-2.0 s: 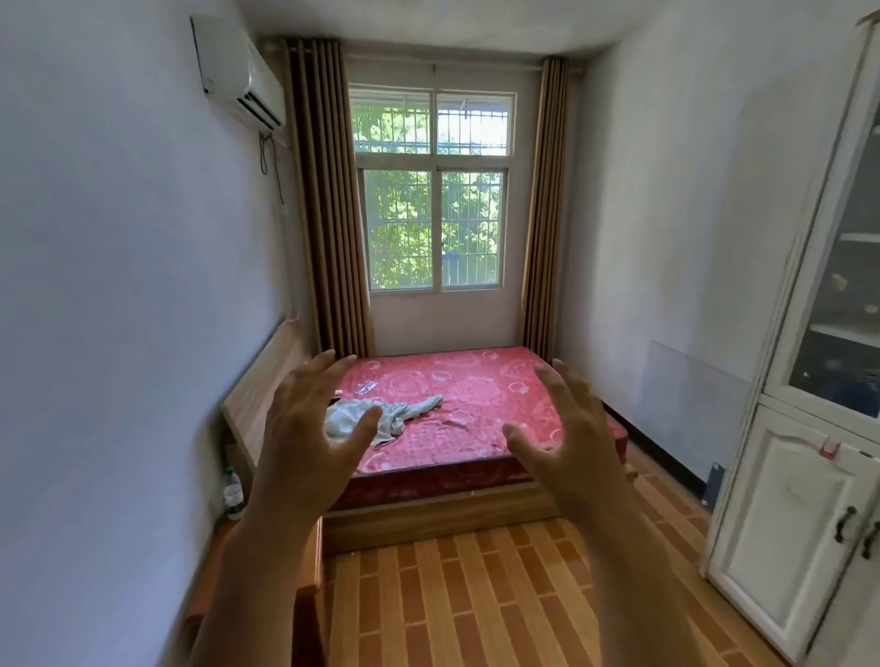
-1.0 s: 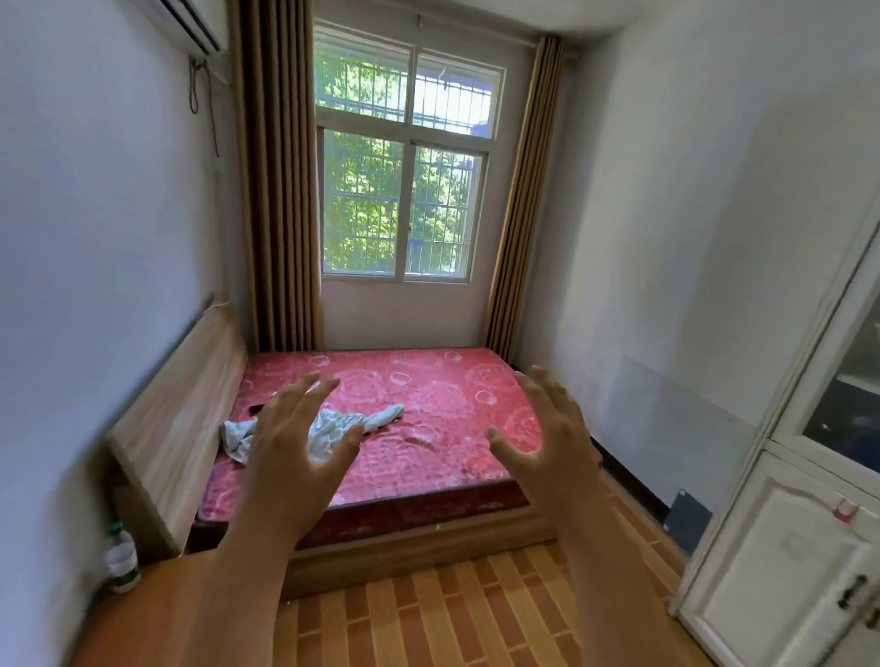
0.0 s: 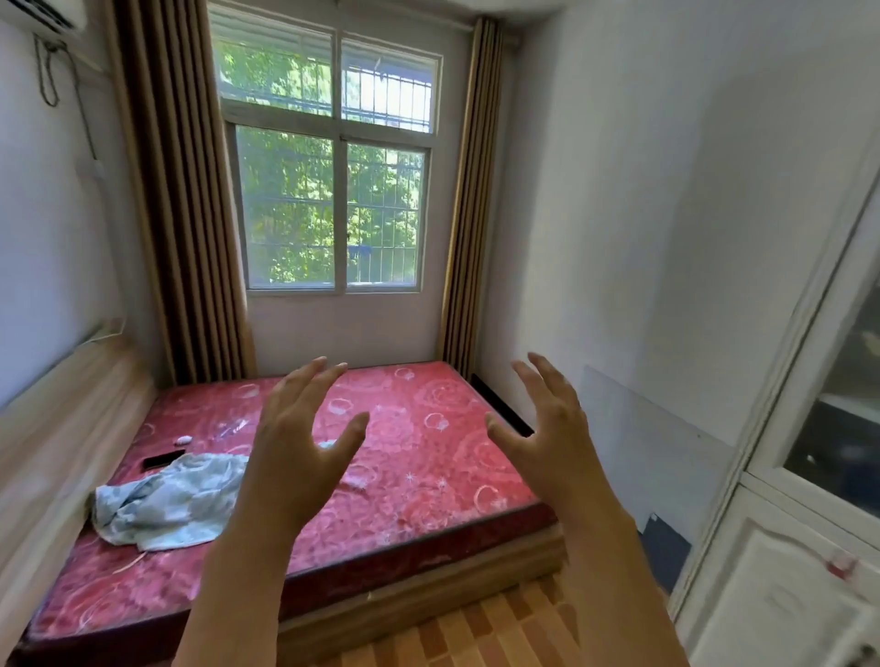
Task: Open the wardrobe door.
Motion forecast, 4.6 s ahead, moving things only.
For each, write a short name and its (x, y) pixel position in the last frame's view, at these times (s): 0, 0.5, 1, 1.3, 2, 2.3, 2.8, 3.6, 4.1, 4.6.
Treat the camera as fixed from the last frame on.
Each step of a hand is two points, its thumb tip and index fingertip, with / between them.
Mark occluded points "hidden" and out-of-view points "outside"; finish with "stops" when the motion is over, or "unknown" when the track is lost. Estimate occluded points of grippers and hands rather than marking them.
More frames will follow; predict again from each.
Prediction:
white glass-paned wardrobe door: (846, 358) (846, 358) (846, 358) (846, 358) (846, 358) (846, 358) (846, 358) (846, 358) (846, 358) outside
left hand: (366, 415)/(344, 366) (570, 394)/(557, 349) (680, 366)/(675, 330) (715, 352)/(715, 323) (795, 368)/(802, 346) (861, 360)/(863, 339) outside outside outside outside
right hand: (484, 409)/(512, 355) (674, 408)/(709, 366) (781, 406)/(829, 373) (816, 394)/(869, 365) outside outside outside outside outside outside

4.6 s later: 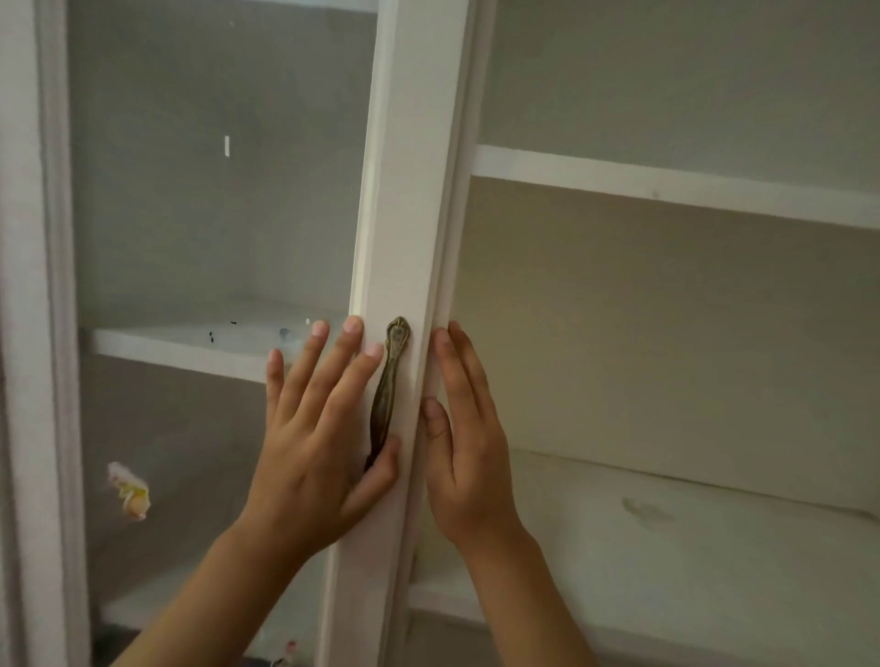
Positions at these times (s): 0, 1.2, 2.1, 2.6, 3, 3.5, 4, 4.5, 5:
white glass-paned wardrobe door: (234, 289) (197, 283) (76, 269) outside outside hidden hidden outside outside
left hand: (392, 424)/(371, 338) (370, 465)/(377, 372) (250, 578)/(264, 420) outside unknown
right hand: (438, 396)/(446, 336) (405, 476)/(424, 386) (291, 596)/(333, 448) outside/(91, 423) unknown

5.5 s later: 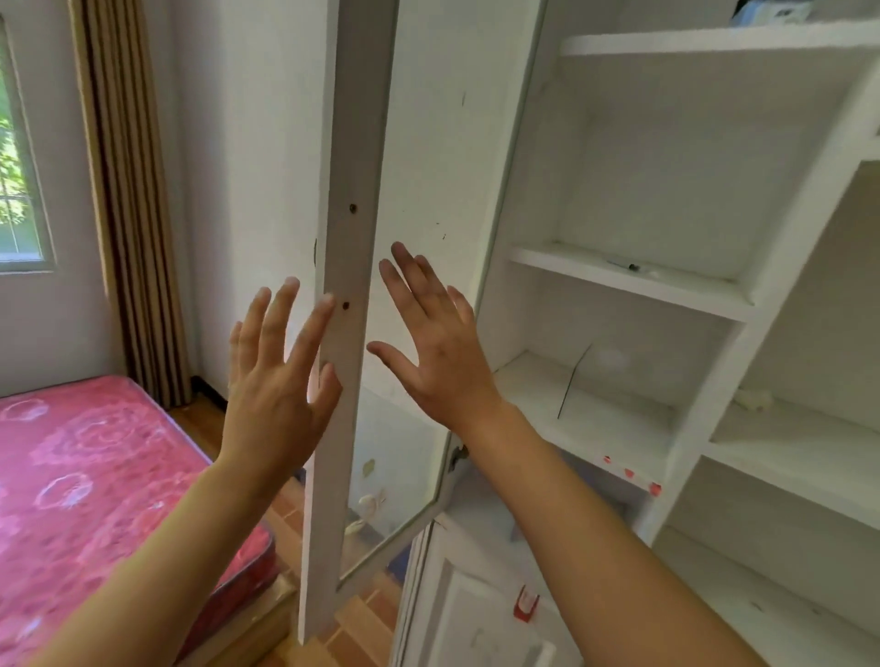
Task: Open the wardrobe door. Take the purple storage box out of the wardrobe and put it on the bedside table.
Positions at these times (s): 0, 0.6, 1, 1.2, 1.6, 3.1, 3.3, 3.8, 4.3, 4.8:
purple L-shaped storage box: (631, 480) (631, 480) (631, 480) (631, 480) (631, 480) (631, 480) (621, 424) (614, 438) (596, 479) (618, 586)
left hand: (343, 363)/(323, 295) (466, 442)/(460, 388) (516, 478)/(503, 438) (532, 493)/(516, 456) (537, 518)/(521, 484) (499, 529)/(497, 489) (492, 529)/(492, 496) (490, 543)/(482, 516) (478, 588)/(475, 549) outside/(430, 633)
right hand: (372, 335)/(396, 262) (484, 415)/(507, 358) (537, 476)/(547, 431) (546, 492)/(552, 451) (549, 523)/(549, 489) (529, 530)/(530, 490) (536, 526)/(535, 486) (534, 527)/(534, 493) (539, 532)/(532, 518) (520, 586)/(505, 564)

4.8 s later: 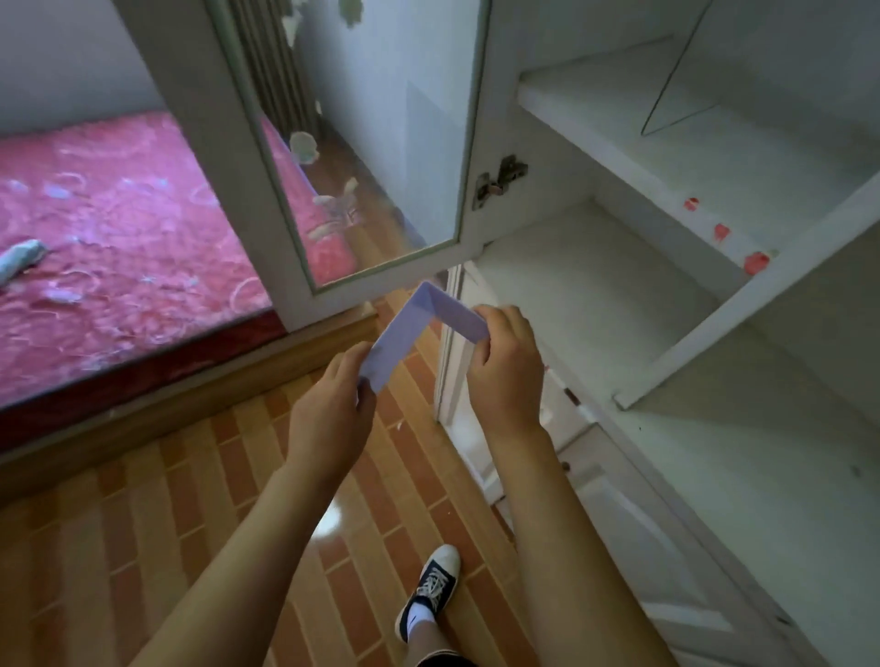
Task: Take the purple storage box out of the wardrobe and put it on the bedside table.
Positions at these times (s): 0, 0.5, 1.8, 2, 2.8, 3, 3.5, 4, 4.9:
left hand: (366, 391)/(366, 347) outside outside outside outside unknown
right hand: (490, 340)/(480, 313) (177, 508)/(125, 483) outside outside outside outside outside outside outside

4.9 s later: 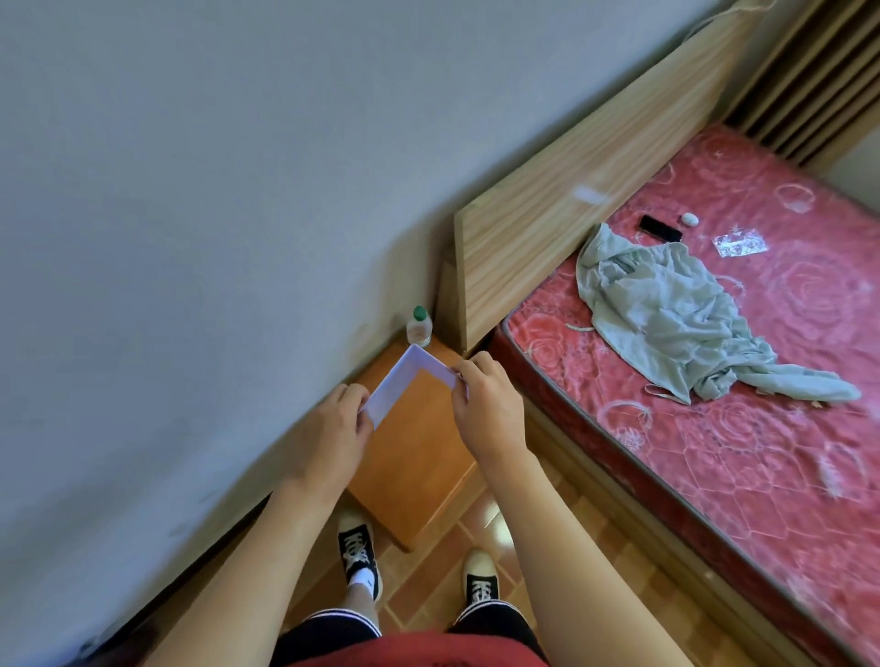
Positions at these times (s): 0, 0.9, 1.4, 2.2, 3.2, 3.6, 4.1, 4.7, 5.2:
purple L-shaped storage box: (414, 360) (391, 339) (395, 343) (398, 343) (394, 334) (395, 334) (393, 342) stops
left hand: (357, 417)/(361, 409) (353, 380)/(357, 374) (360, 374)/(364, 369) (365, 374)/(365, 361) (383, 387)/(374, 361) (383, 387)/(375, 362) (386, 386)/(381, 366) (454, 360)/(454, 339) (502, 337)/(516, 301)
right hand: (462, 381)/(457, 376) (429, 360)/(424, 353) (424, 361)/(420, 355) (429, 361)/(428, 354) (431, 357)/(427, 353) (430, 356)/(427, 351) (434, 361)/(435, 352) (486, 356)/(493, 344) (585, 367)/(616, 348)

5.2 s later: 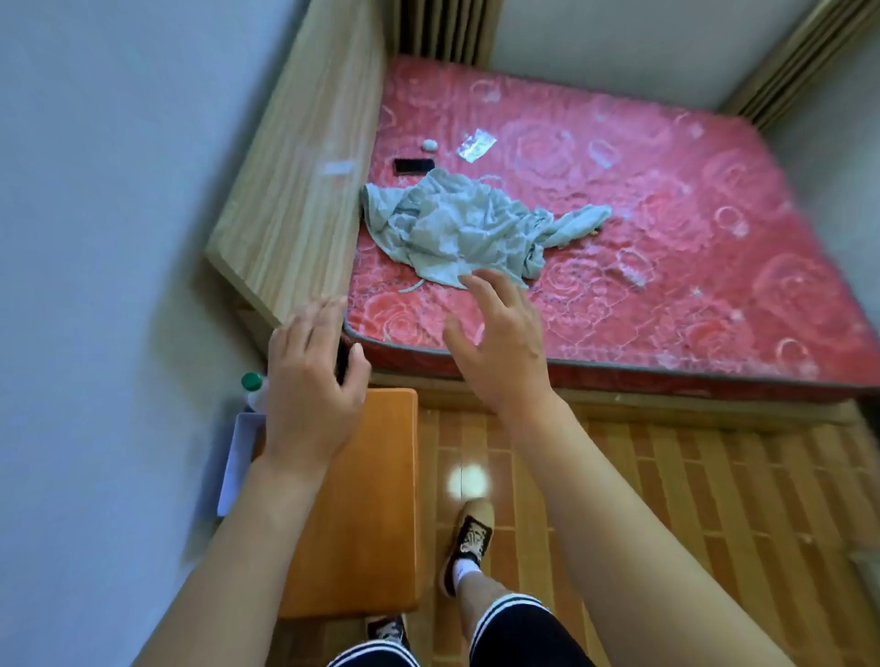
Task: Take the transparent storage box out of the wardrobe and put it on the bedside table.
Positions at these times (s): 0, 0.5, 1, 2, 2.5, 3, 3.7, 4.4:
left hand: (352, 345)/(338, 300) (712, 232)/(710, 140) outside unknown
right hand: (449, 316)/(461, 281) outside unknown

